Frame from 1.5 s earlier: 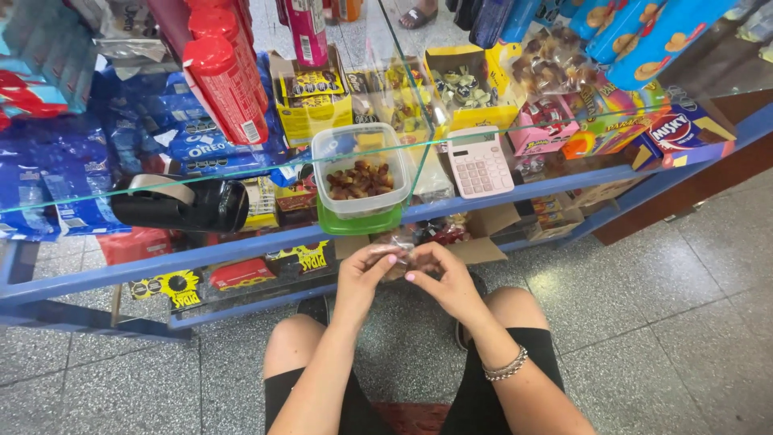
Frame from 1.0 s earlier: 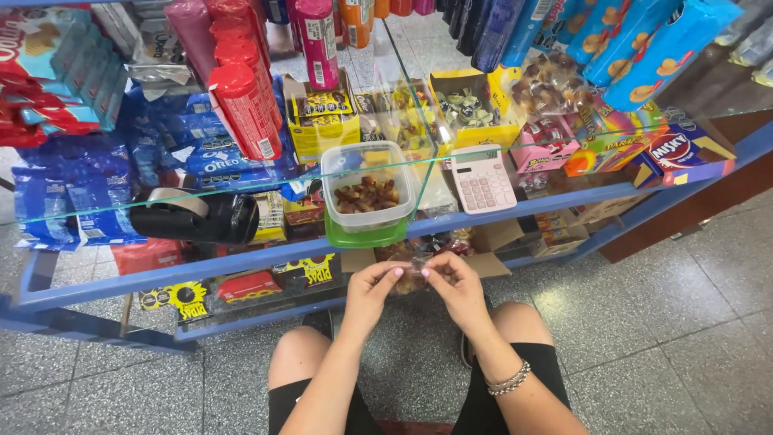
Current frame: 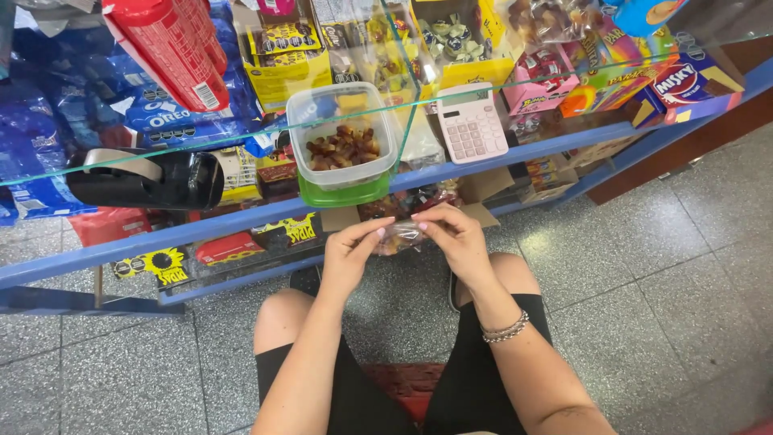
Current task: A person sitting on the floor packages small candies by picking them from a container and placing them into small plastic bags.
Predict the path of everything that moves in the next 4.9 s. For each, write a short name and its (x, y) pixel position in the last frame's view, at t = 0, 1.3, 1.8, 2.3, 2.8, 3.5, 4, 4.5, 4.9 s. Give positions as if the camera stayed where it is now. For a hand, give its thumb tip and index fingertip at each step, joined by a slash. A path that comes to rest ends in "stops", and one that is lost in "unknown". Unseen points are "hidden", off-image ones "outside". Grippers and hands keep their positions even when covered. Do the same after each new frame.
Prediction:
small clear plastic candy bag: (400, 237) (393, 242) (278, 224) (266, 202) (265, 195) (261, 207) (262, 208) (262, 217) (361, 223)
piece of clear tape: hidden hidden hidden hidden hidden (205, 175) (212, 178) (257, 200) hidden
left hand: (381, 230)/(388, 218) (388, 243)/(389, 231) (286, 221)/(280, 211) (275, 199)/(267, 195) (268, 199)/(261, 196) (269, 202)/(260, 197) (269, 202)/(262, 200) (270, 213)/(264, 208) (352, 234)/(348, 223)
right hand: (418, 224)/(414, 218) (402, 243)/(401, 230) (290, 221)/(276, 211) (183, 168)/(196, 166) (198, 173)/(209, 169) (210, 179)/(225, 178) (212, 181)/(220, 174) (251, 192)/(246, 191) (378, 249)/(384, 200)

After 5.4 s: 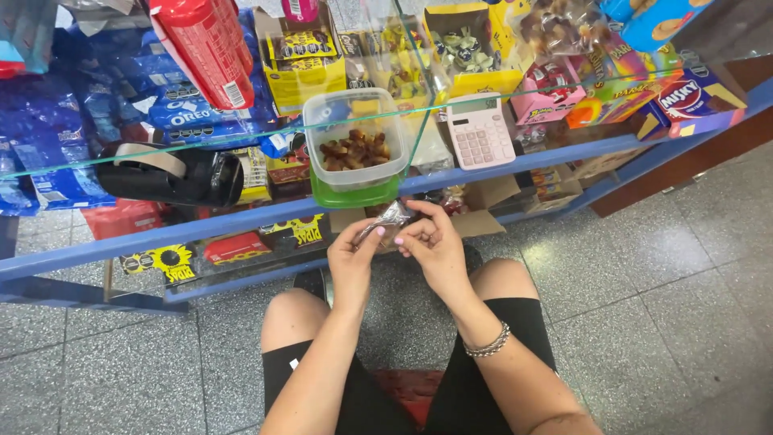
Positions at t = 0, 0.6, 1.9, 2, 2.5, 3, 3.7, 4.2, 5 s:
small clear plastic candy bag: (391, 221) (391, 224) (386, 232) (390, 235) (399, 234) (653, 63) hidden hidden hidden
left hand: (382, 230)/(378, 219) (389, 232)/(383, 221) (401, 242)/(390, 219) (404, 247)/(393, 220) (395, 244)/(391, 233) (382, 228)/(385, 220) (390, 240)/(395, 237) (424, 208)/(422, 178) (424, 235)/(415, 198)
right hand: (396, 239)/(409, 204) (395, 235)/(408, 210) (397, 243)/(401, 226) (401, 238)/(400, 230) (407, 241)/(412, 227) (648, 64)/(677, 50) (440, 172)/(437, 164) (429, 175)/(431, 175) (457, 219)/(457, 210)

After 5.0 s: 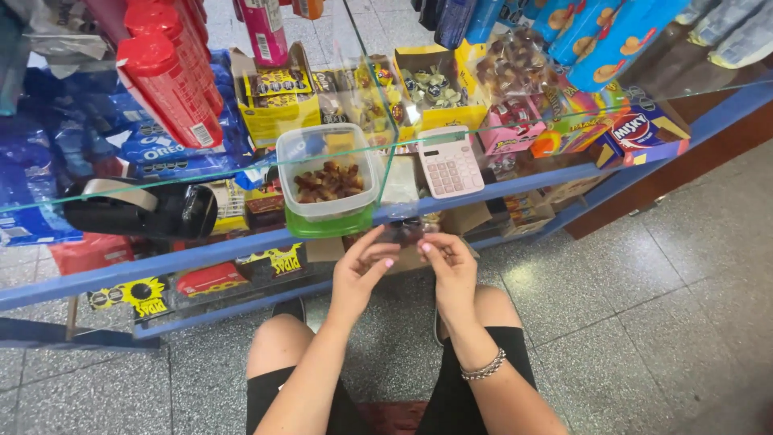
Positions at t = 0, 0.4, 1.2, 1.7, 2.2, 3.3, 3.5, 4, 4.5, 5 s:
small clear plastic candy bag: (408, 245) (383, 260) (388, 260) (388, 253) (386, 260) (382, 259) (386, 266) (386, 262) (382, 260) (381, 267)
left hand: (393, 261)/(384, 225) (368, 258)/(369, 252) (375, 256)/(377, 248) (376, 257)/(376, 245) (372, 257)/(372, 253) (357, 249)/(341, 244) (387, 264)/(376, 262) (378, 260)/(378, 260) (381, 262)/(379, 267) (377, 261)/(374, 248)
right hand: (425, 245)/(425, 236) (399, 254)/(398, 254) (404, 248)/(402, 248) (400, 244)/(399, 241) (404, 250)/(401, 250) (394, 255)/(395, 249) (388, 261)/(391, 256) (396, 259)/(392, 254) (386, 273)/(384, 263) (388, 274)/(386, 274)

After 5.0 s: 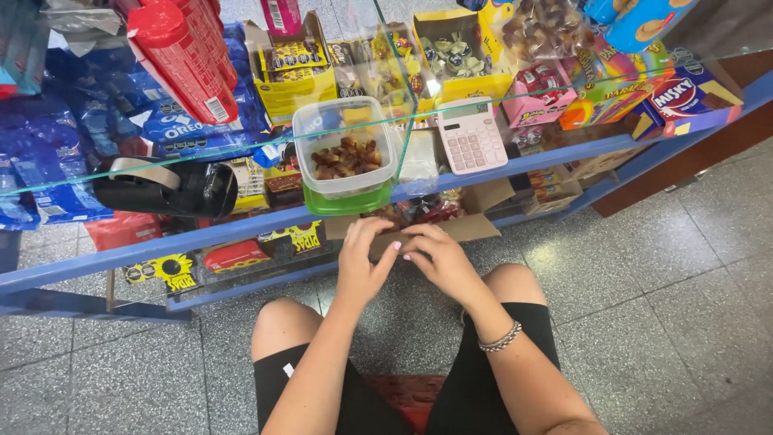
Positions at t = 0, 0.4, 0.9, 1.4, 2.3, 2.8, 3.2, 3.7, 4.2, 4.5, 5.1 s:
small clear plastic candy bag: (400, 247) (411, 288) (413, 294) (410, 316) (425, 384) (413, 362) (394, 295) (396, 279) (380, 255) (343, 231) (344, 220)
left hand: (396, 240)/(393, 228) (403, 262)/(394, 270) (398, 267)/(393, 278) (401, 291)/(407, 306) (390, 345)/(423, 369) (392, 333)/(418, 341) (383, 275)/(389, 269) (402, 312)/(420, 242) (402, 277)/(402, 230) (369, 238)/(351, 202) (366, 229)/(350, 193)
right hand: (408, 253)/(405, 254) (411, 259)/(410, 267) (422, 260)/(425, 277) (418, 275)/(414, 285) (437, 338)/(438, 361) (428, 312)/(425, 338) (408, 269)/(400, 282) (411, 280)/(407, 285) (394, 247)/(382, 232) (360, 161)/(345, 159) (340, 180)/(336, 171)

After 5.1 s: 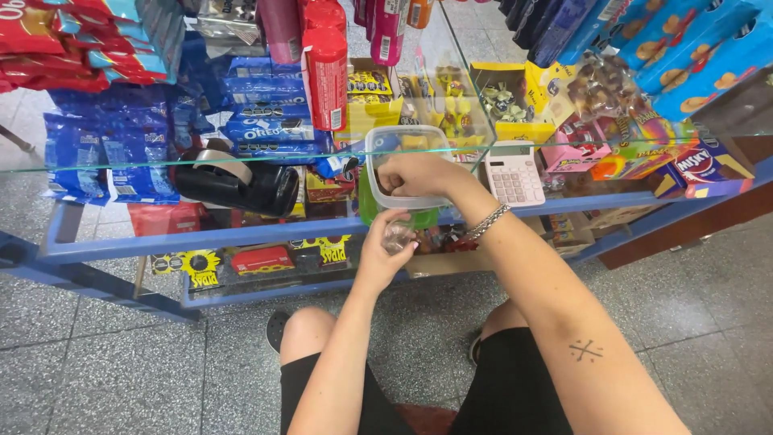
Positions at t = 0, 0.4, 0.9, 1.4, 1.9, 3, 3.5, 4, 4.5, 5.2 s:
right hand: (396, 198)/(393, 190) (404, 189)/(395, 183) (406, 159)/(399, 152) (403, 163)/(405, 157) (405, 165)/(406, 157) (405, 187)/(398, 183) (406, 193)/(400, 188) (407, 181)/(405, 171) (412, 224)/(404, 221) (411, 228)/(408, 226)

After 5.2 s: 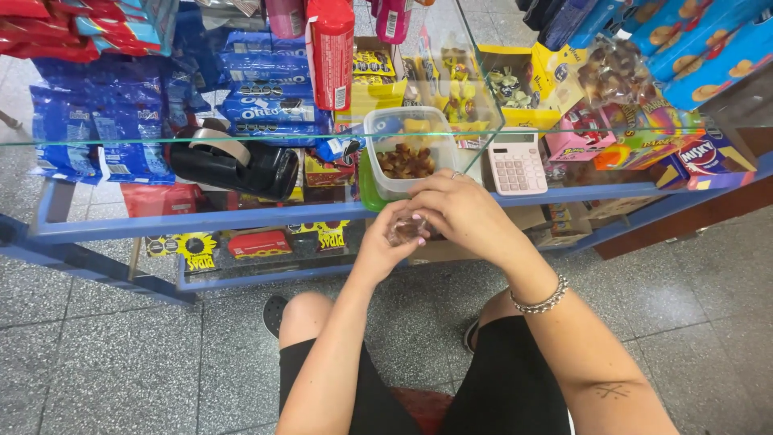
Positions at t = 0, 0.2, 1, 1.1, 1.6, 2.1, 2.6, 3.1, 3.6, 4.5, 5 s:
left hand: (423, 241)/(413, 203) (427, 243)/(417, 204) (417, 233)/(407, 202) (417, 232)/(406, 202) (417, 233)/(408, 202) (423, 244)/(416, 211) (422, 243)/(416, 208) (419, 242)/(419, 219) (415, 240)/(415, 220) (421, 232)/(415, 198) (424, 234)/(418, 197)
right hand: (415, 214)/(413, 212) (419, 229)/(415, 220) (396, 195)/(388, 186) (392, 192)/(392, 185) (398, 167)/(397, 151) (411, 218)/(412, 210) (415, 218)/(417, 212) (426, 225)/(433, 221) (429, 223)/(432, 219) (410, 187)/(397, 185) (408, 181)/(401, 179)

